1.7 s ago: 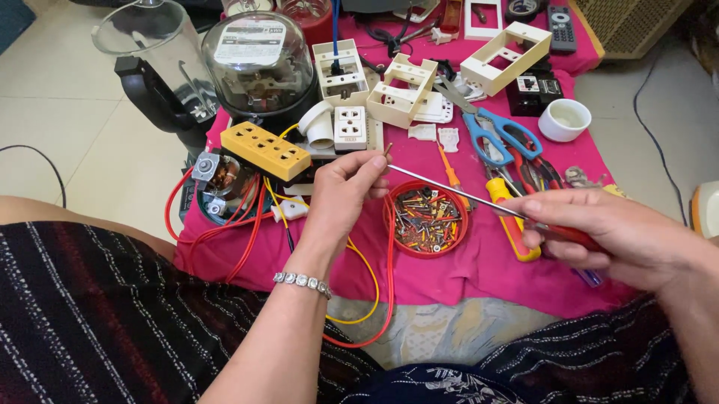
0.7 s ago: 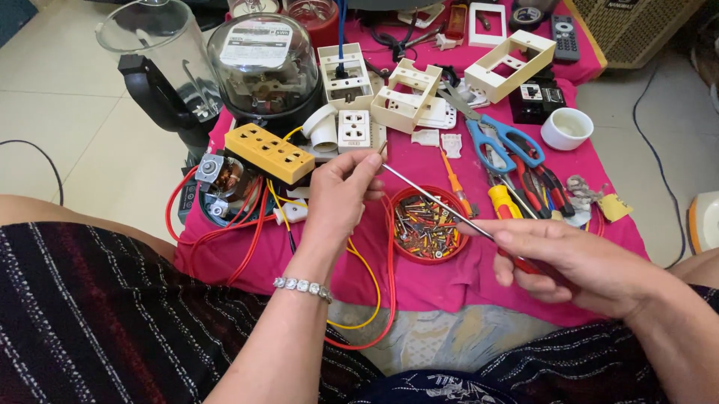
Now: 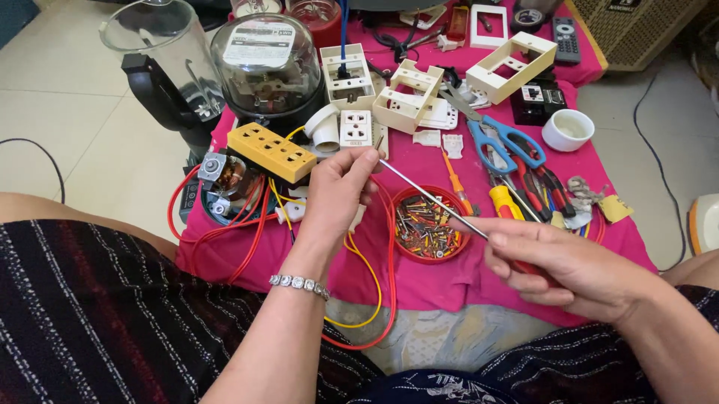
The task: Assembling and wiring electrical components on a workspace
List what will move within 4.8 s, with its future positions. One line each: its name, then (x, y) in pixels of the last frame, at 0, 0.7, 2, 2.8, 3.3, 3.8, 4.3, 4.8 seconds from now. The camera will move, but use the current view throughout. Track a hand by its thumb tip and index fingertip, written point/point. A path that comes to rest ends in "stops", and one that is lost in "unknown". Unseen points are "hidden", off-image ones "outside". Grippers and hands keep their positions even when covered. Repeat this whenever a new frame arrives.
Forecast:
long screwdriver with red handle: (474, 228) (470, 200) (451, 215) (450, 220) (455, 220) (481, 218) (486, 224) (491, 222)
small brass plug pin: (379, 146) (364, 142) (356, 142) (355, 140) (361, 146) (388, 154) (397, 156) (405, 147)
left hand: (372, 156)/(384, 159) (360, 155)/(370, 148) (355, 156)/(362, 146) (352, 151)/(363, 145) (359, 157)/(369, 154) (381, 166)/(386, 164) (390, 168)/(395, 165) (394, 161)/(402, 156)
right hand: (495, 235)/(459, 221) (476, 207)/(446, 217) (459, 227)/(430, 230) (460, 226)/(432, 238) (467, 226)/(439, 239) (495, 223)/(472, 222) (503, 227)/(473, 234) (517, 226)/(481, 239)

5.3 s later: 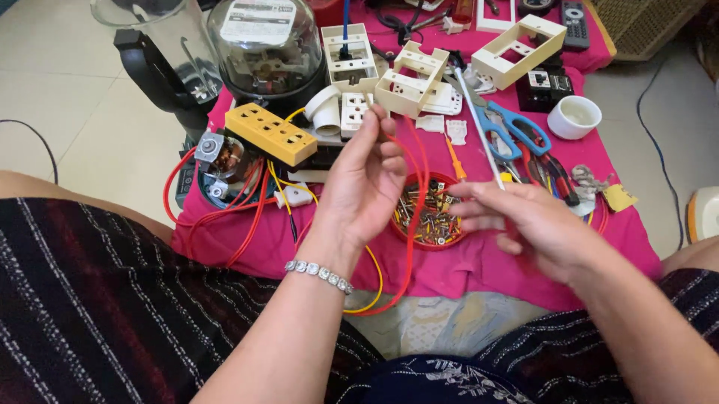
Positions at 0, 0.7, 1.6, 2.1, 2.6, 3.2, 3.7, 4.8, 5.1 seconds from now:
long screwdriver with red handle: (495, 174) (504, 161) (482, 164) (527, 160) (525, 160) (519, 159) (518, 160) (493, 164) (485, 180)
small brass plug pin: (370, 103) hidden (400, 153) hidden hidden hidden hidden hidden hidden
red twin-core cable: (408, 269) (427, 282) (426, 291) (435, 293) (437, 294) (433, 296) stops
left hand: (368, 118)/(381, 108) (388, 131)/(425, 139) (421, 157)/(427, 158) (400, 161)/(402, 165) (394, 179)/(391, 180) (437, 221)/(445, 213) (422, 212)/(416, 186) (427, 200)/(421, 197) (424, 174)/(428, 169)
right hand: (478, 183)/(453, 192) (473, 176)/(457, 173) (454, 194)/(441, 195) (498, 171)/(488, 172) (497, 173)/(486, 173) (494, 178)/(485, 173) (493, 180)/(484, 175) (481, 190)/(482, 173) (475, 202)/(472, 175)

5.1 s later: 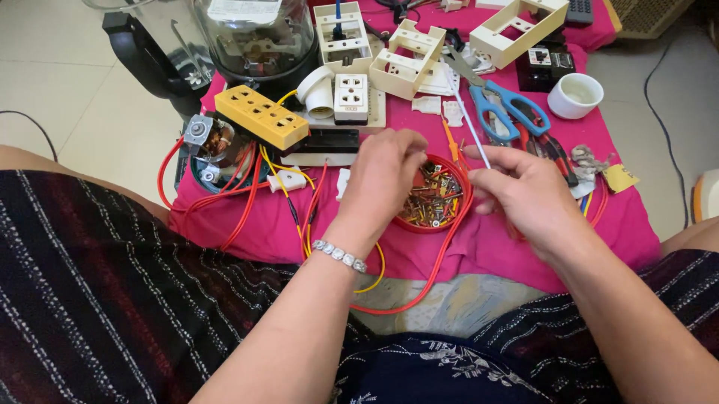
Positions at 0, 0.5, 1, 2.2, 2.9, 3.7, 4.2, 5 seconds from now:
long screwdriver with red handle: (484, 159) (448, 168) (439, 177) (451, 188) (466, 202) (474, 204) (448, 185) (472, 167)
small brass plug pin: hidden hidden (355, 91) (377, 100) (396, 115) (408, 117) (358, 91) (361, 94)
left hand: (422, 155)/(427, 150) (377, 119)/(383, 112) (351, 104)/(352, 94) (370, 107)/(369, 97) (389, 122)/(388, 112) (405, 128)/(402, 117) (351, 103)/(354, 91) (357, 106)/(357, 89)
right hand: (473, 182)/(471, 155) (455, 184)/(447, 159) (451, 196)/(437, 171) (463, 189)/(446, 220) (462, 199)/(455, 201) (464, 193)/(451, 194) (466, 202)/(447, 213) (493, 186)/(492, 186)

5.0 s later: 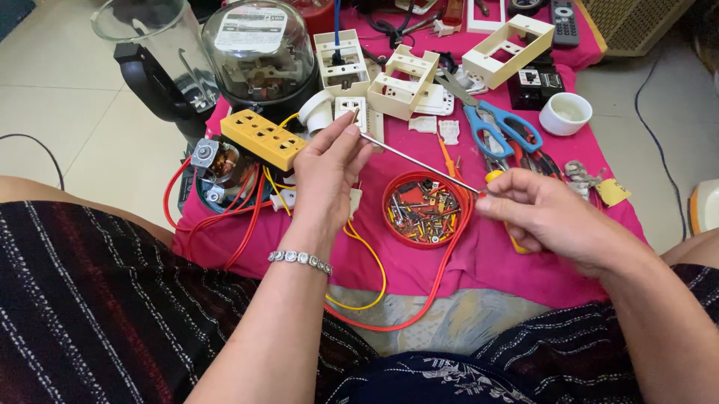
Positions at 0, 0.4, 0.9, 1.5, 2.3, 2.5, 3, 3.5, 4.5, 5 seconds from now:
long screwdriver with red handle: (463, 185) (482, 191) (493, 189) (496, 193) (492, 197) (490, 198) (517, 169) (498, 170) (464, 174) (465, 160)
small brass plug pin: (355, 118) (363, 133) (384, 137) (387, 142) (390, 146) (389, 146) (369, 136) (399, 152) (401, 139) (400, 142)
left hand: (351, 130)/(352, 114) (368, 143)/(370, 137) (382, 146)/(386, 144) (385, 152)/(389, 148) (389, 157)/(394, 154) (389, 157)/(394, 156) (371, 146)/(375, 143) (407, 161)/(404, 159) (411, 143)/(413, 142) (410, 146)/(415, 145)
right hand: (483, 203)/(483, 203) (494, 210)/(495, 203) (509, 205)/(515, 220) (505, 214)/(504, 213) (500, 200)/(495, 210) (495, 207)/(500, 215) (496, 190)/(488, 196) (469, 197)/(477, 197) (451, 195)/(448, 188) (451, 188)/(447, 172)

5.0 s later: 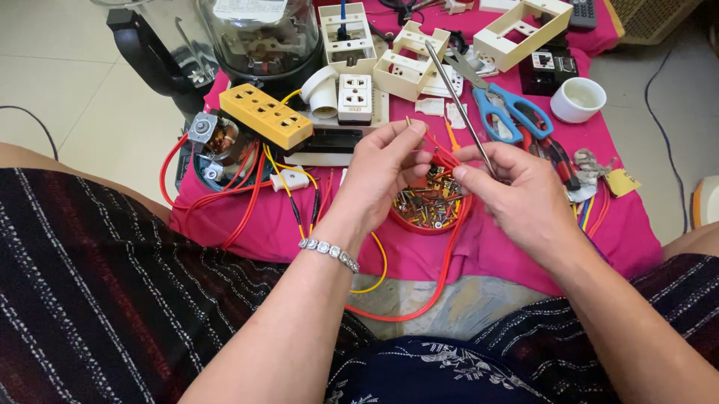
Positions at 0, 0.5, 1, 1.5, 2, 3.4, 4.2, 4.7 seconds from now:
small brass plug pin: (409, 122) (402, 132) (405, 133) (409, 137) (413, 138) (419, 127) (421, 115) (422, 112)
left hand: (420, 126)/(424, 126) (394, 117)/(404, 116) (395, 121)/(401, 130) (400, 120)/(404, 127) (406, 121)/(409, 122) (407, 110)/(424, 111) (415, 124)/(424, 115) (417, 123)/(422, 119)
right hand: (461, 172)/(457, 156) (458, 173)/(454, 156) (454, 175)/(449, 160) (453, 176)/(449, 161) (453, 176)/(449, 162) (458, 168)/(457, 157) (452, 171)/(452, 162) (447, 175)/(446, 161)

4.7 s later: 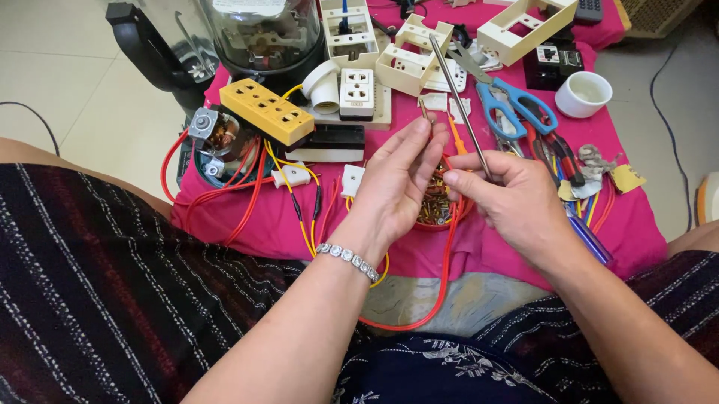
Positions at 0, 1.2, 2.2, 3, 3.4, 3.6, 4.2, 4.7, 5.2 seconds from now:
long screwdriver with red handle: (476, 144) (524, 150) (513, 162) (512, 165) (518, 172) (519, 167) (517, 165) (513, 166) (526, 156)
small brass plug pin: (426, 112) (401, 104) (401, 113) (405, 116) (408, 117) stops
left hand: (421, 123)/(426, 119) (394, 120)/(404, 118) (395, 125)/(402, 120) (398, 128)/(404, 123) stops
right hand: (451, 176)/(451, 162) (514, 152)/(512, 143) (522, 171)/(518, 167) (523, 172)/(519, 172) (521, 186)/(522, 178) (524, 180)/(527, 180) (523, 180)/(524, 176) (524, 168)/(519, 187) (533, 164)/(532, 159)

